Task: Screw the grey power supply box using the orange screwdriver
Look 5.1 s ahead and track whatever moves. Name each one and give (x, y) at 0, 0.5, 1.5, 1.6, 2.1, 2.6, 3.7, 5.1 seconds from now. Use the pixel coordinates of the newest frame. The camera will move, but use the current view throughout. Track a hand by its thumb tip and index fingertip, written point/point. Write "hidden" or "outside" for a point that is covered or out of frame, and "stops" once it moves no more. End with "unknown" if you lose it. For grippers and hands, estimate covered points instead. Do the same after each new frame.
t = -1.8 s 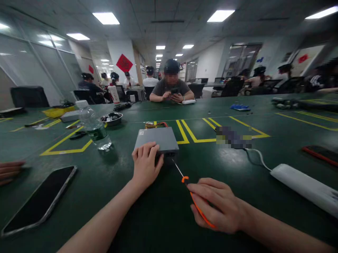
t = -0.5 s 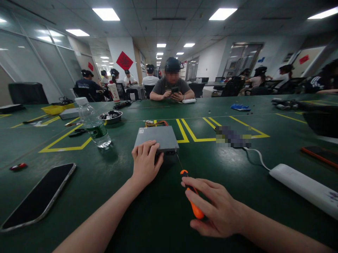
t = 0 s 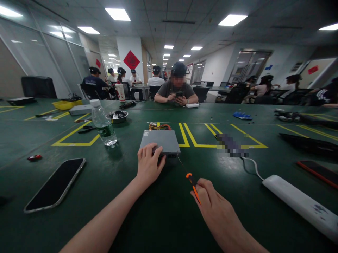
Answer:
orange and black screwdriver: (193, 185) (188, 187) (190, 184) (189, 184) (189, 185) (188, 186) (188, 187) (180, 187)
right hand: (199, 194)/(195, 193) (189, 194)/(188, 186) (190, 198)/(191, 185) (191, 201)/(190, 186) (189, 198)/(189, 187) (187, 197)/(190, 193) (191, 207)/(181, 184) (182, 219)/(177, 207)

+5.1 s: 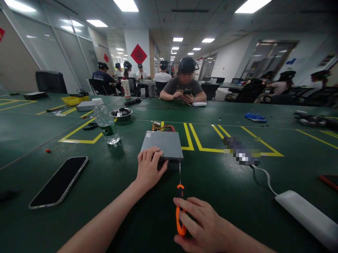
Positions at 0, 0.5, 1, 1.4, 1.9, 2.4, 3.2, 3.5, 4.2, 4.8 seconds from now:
orange and black screwdriver: (181, 198) (180, 198) (179, 198) (179, 198) (177, 202) (174, 197) (171, 197) (170, 197) (169, 197) (173, 197)
right hand: (180, 236)/(176, 221) (176, 237)/(172, 214) (177, 233)/(172, 214) (178, 235)/(174, 215) (178, 240)/(176, 222) (174, 234)/(172, 217) (171, 235)/(164, 217) (169, 239)/(168, 215) (170, 234)/(166, 219) (171, 235)/(170, 221)

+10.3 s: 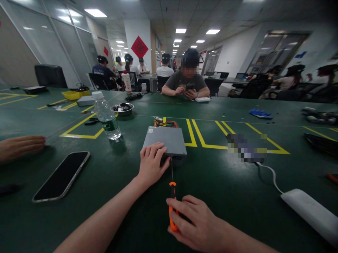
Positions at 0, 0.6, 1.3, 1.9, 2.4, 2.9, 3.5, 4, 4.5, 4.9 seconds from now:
orange and black screwdriver: (173, 194) (173, 194) (174, 194) (173, 194) (174, 194) (175, 194) (173, 194) (175, 194) (192, 196) (191, 195)
right hand: (175, 226)/(171, 218) (173, 228)/(166, 214) (172, 232)/(172, 216) (172, 229)/(167, 213) (174, 229)/(167, 215) (172, 233)/(168, 215) (175, 228)/(168, 213) (174, 228)/(172, 215) (194, 229)/(186, 216) (193, 226)/(185, 214)

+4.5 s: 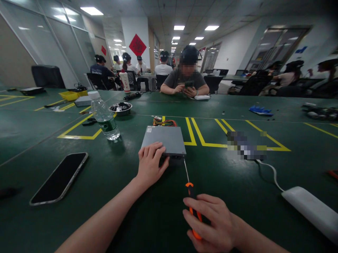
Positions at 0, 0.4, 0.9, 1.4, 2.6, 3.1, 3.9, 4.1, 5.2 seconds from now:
orange and black screwdriver: (191, 197) (190, 195) (185, 195) (181, 195) (185, 195) stops
right hand: (194, 230)/(186, 218) (193, 228)/(185, 215) (185, 234)/(178, 213) (179, 232)/(172, 214) (181, 236)/(185, 219) (184, 234)/(185, 221) (187, 228)/(182, 214) (191, 234)/(179, 214) (185, 233)/(181, 213)

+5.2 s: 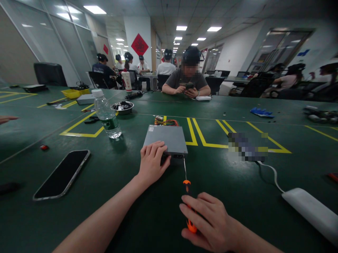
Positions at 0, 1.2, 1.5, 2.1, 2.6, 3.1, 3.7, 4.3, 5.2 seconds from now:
orange and black screwdriver: (188, 193) (184, 193) (185, 193) (185, 193) (179, 194) (179, 193) (175, 193) (177, 192) (179, 191)
right hand: (187, 230)/(182, 210) (183, 227)/(179, 214) (184, 230)/(184, 216) (184, 229)/(181, 217) (181, 231)/(180, 219) (181, 228)/(179, 218) (175, 228)/(168, 213) (175, 228)/(176, 216) (178, 229)/(178, 217)

